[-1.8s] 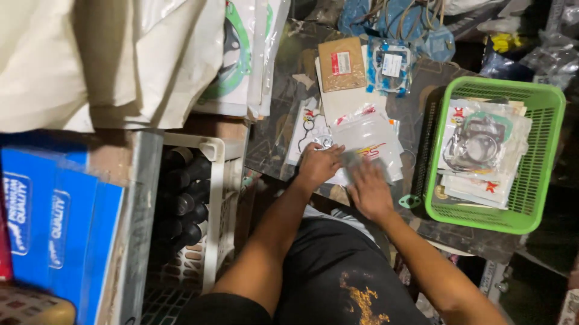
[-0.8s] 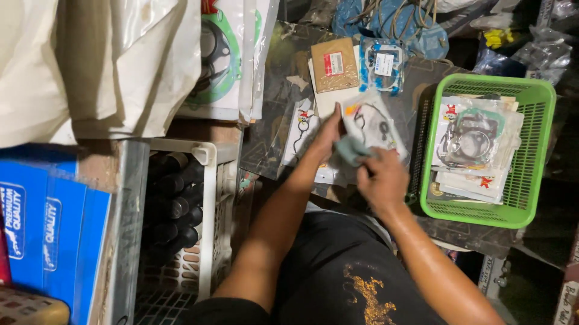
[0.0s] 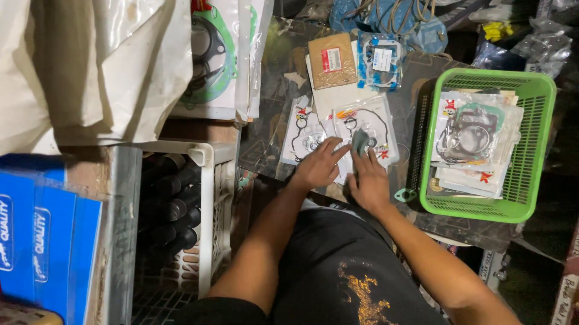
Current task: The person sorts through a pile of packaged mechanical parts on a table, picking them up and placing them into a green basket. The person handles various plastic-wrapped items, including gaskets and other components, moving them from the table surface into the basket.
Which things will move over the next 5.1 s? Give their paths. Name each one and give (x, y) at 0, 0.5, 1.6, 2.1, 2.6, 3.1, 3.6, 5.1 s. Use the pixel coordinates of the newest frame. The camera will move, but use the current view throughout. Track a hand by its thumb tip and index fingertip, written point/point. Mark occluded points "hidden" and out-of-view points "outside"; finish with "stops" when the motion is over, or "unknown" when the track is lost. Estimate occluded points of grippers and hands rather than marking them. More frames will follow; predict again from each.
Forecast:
grey-green wiping cloth: (361, 143) (353, 150) hidden hidden hidden (364, 146) (370, 182) (385, 194)
white SKS gasket and seal packet with orange sticker: (365, 134) (368, 143) (367, 142) (366, 144) (364, 147) (373, 147) (366, 149) (402, 115)
left hand: (333, 165)/(350, 144) (339, 182)/(345, 168) (336, 182)/(353, 165) (335, 182)/(352, 165) (334, 184)/(352, 166) (335, 182)/(354, 166) (341, 160)/(345, 153) (346, 105)/(349, 112)
right hand: (350, 176)/(354, 153) (341, 181)/(346, 151) (351, 160)/(370, 137) (367, 163)/(387, 143) (372, 164)/(391, 145) (360, 168)/(355, 151) (379, 143)/(391, 141) (394, 154)/(384, 155)

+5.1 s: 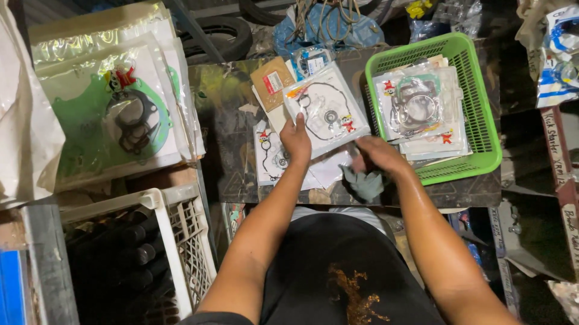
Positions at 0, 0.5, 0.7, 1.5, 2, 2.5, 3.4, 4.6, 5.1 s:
grey-green wiping cloth: (364, 183) (353, 195) (353, 195) (350, 189) (345, 146) (338, 149) (333, 148) (337, 149) (350, 133)
white SKS gasket and seal packet with orange sticker: (327, 110) (359, 114) (401, 111) stops
red-patterned packet with black ring gasket: (330, 166) (330, 166) (330, 166) (309, 152) (315, 134) (315, 132) (310, 146) (333, 142) (329, 146)
left hand: (298, 115)/(304, 120) (328, 121)/(332, 124) (323, 131)/(330, 132) (293, 148)/(292, 154) (292, 146)/(290, 148) (297, 144)/(294, 144) (314, 177)/(313, 150) (319, 175)/(332, 166) (324, 178)/(333, 165)
right hand: (353, 144)/(350, 148) (384, 130)/(383, 135) (436, 133)/(420, 135) (352, 175)/(349, 172) (381, 130)/(373, 128) (358, 130)/(363, 121) (340, 164)/(336, 144) (345, 169)/(334, 147) (346, 143)/(357, 124)

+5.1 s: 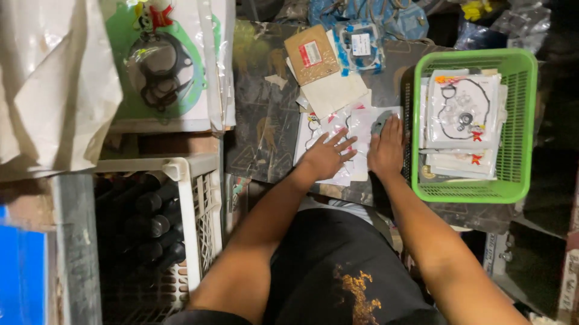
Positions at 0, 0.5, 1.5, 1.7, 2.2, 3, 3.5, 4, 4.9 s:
grey-green wiping cloth: (383, 125) (385, 121) (387, 133) (387, 131) (393, 127) (399, 126) (358, 116) (375, 128) (353, 154)
red-patterned packet with black ring gasket: (373, 137) (373, 132) (374, 132) (375, 133) (372, 118) (365, 136) stops
left hand: (341, 166)/(353, 153) (340, 166)/(353, 152) (341, 167)/(356, 151) (343, 172)/(356, 152) (359, 141)/(359, 138) (342, 141)/(342, 125) (331, 169)/(346, 152) (332, 169)/(349, 149) (330, 171)/(345, 152)
right hand: (375, 134)/(389, 116) (373, 132)/(392, 116) (383, 150)/(403, 132) (381, 147)/(406, 131) (393, 142)/(398, 134) (389, 135)/(409, 123) (345, 149)/(355, 122) (352, 151)/(367, 125) (347, 193)/(345, 165)

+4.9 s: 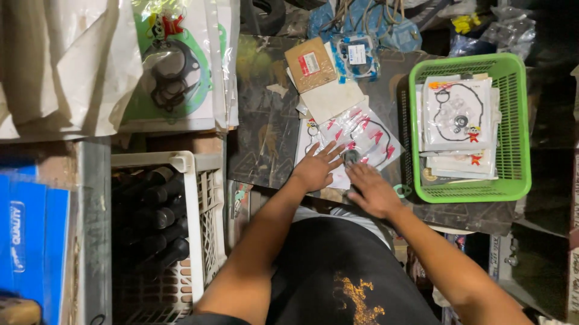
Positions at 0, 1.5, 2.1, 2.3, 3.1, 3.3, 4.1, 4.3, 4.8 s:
grey-green wiping cloth: (352, 159) hidden (390, 144) (390, 144) (362, 141) (357, 157) (369, 143) (386, 155) (376, 137)
red-patterned packet with black ring gasket: (365, 138) (366, 118) (470, 106) stops
red-patterned packet with black ring gasket: (351, 142) (351, 142) (362, 139) (360, 141) (343, 132) (342, 128) (325, 121) stops
left hand: (329, 176)/(344, 158) (321, 153)/(321, 133) (331, 146)/(324, 150) (328, 147)/(322, 150) (330, 150)/(325, 150) stops
right hand: (347, 197)/(344, 169) (389, 122)/(392, 120) (360, 160)/(363, 148) (379, 158)/(389, 140) (361, 152)/(369, 156) (332, 166)/(334, 141) (335, 151)/(346, 129) (352, 148)/(370, 129) (346, 147)/(358, 123)

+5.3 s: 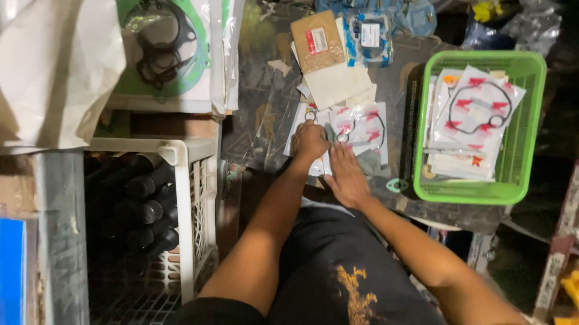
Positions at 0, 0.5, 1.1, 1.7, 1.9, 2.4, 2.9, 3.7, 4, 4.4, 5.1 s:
grey-green wiping cloth: (357, 160) (381, 134) (366, 147) (369, 137) (344, 138) (342, 120) (335, 124) (349, 120) (327, 132) (361, 114) (335, 132)
red-patterned packet with black ring gasket: (358, 134) (352, 139) (375, 133) (356, 148) (357, 142) (355, 138) (358, 137) (354, 139) (355, 137) (353, 139) (360, 138)
left hand: (327, 141)/(323, 142) (333, 145)/(326, 145) (365, 133)/(359, 137) (324, 173)/(339, 152) (327, 171)/(331, 152) (325, 169)/(334, 146) (325, 167)/(330, 146) (325, 166)/(333, 143) (325, 167)/(327, 148) (326, 167)/(334, 144) (326, 167)/(324, 158)
right hand: (324, 176)/(331, 147) (374, 139)/(389, 126) (363, 141)/(365, 130) (353, 153)/(368, 132) (339, 162)/(348, 134) (340, 149)/(344, 124) (329, 159)/(337, 131) (352, 148)/(362, 123) (334, 160)/(337, 131) (355, 138)/(368, 115) (328, 168)/(332, 142)

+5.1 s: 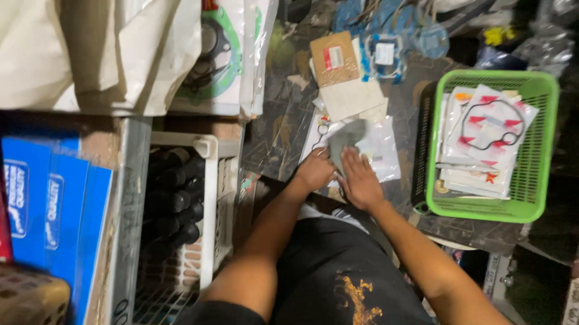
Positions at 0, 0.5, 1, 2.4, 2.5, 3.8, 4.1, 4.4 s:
grey-green wiping cloth: (345, 143) (399, 135) (401, 142) (401, 142) (401, 142) (374, 155) (381, 152) (363, 143)
red-patterned packet with black ring gasket: (369, 151) (362, 155) (355, 158) (475, 121) stops
left hand: (336, 177)/(333, 169) (341, 177)/(342, 161) (345, 159)/(335, 148) (333, 152)/(328, 152) (335, 154)/(329, 153) stops
right hand: (337, 177)/(342, 152) (394, 166)/(400, 139) (372, 164)/(374, 155) (382, 166)/(386, 156) (392, 164)/(401, 152) (351, 160)/(360, 141) (356, 155)/(373, 137) (341, 161)/(348, 139)

